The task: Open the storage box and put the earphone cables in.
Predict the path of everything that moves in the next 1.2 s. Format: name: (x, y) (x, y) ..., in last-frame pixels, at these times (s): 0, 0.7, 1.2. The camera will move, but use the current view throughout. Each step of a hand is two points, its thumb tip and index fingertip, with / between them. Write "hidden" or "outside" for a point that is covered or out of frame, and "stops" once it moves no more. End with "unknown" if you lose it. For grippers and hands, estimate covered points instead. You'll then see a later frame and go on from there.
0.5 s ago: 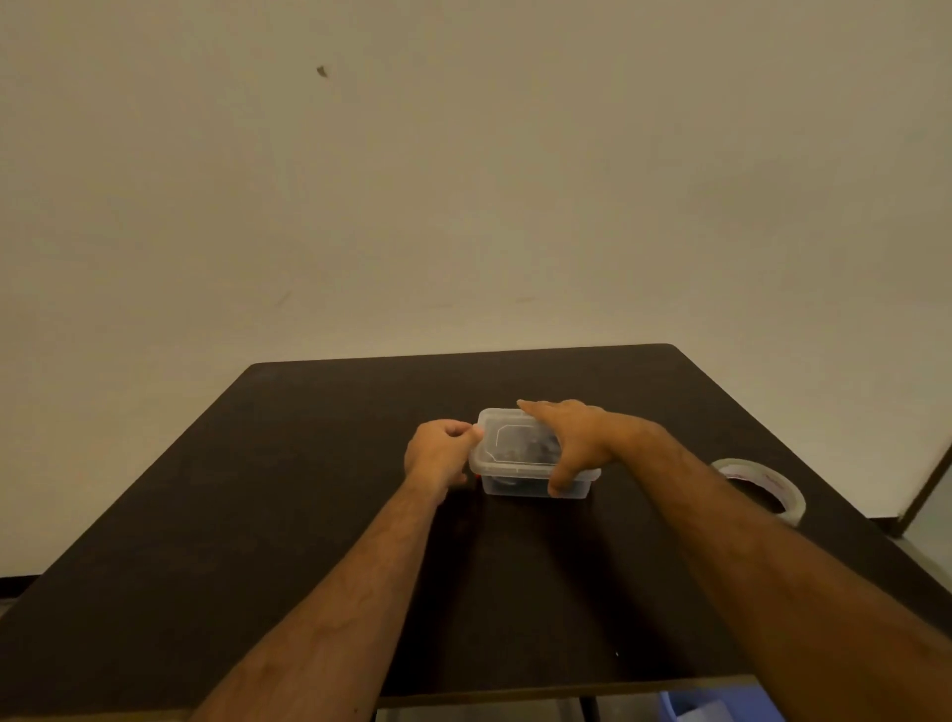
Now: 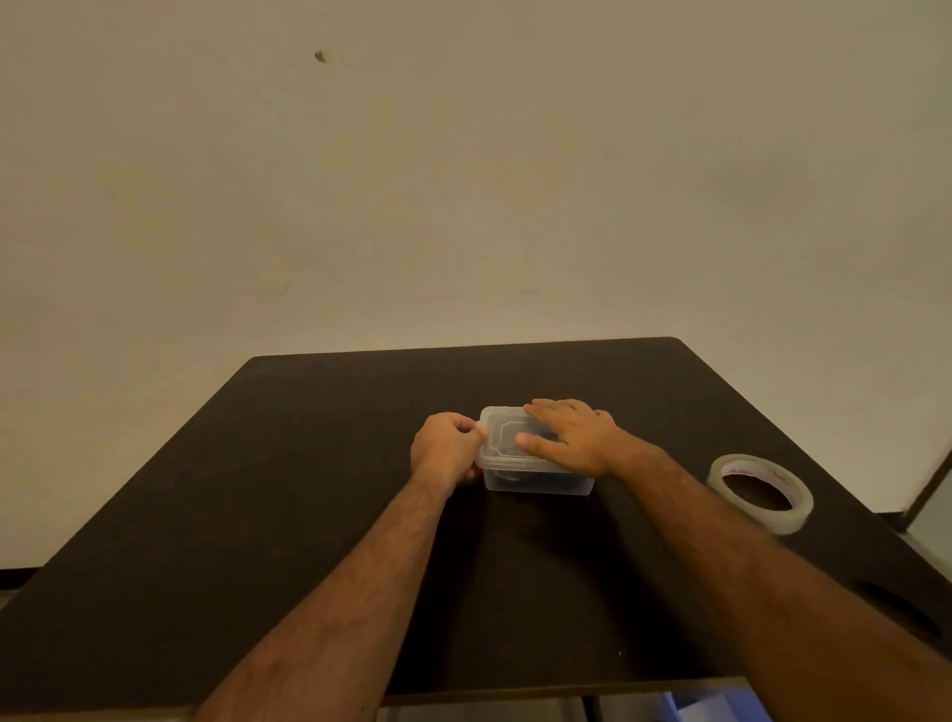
right hand: (515, 441)/(525, 404) (518, 443)/(530, 402) (600, 438)/(603, 437)

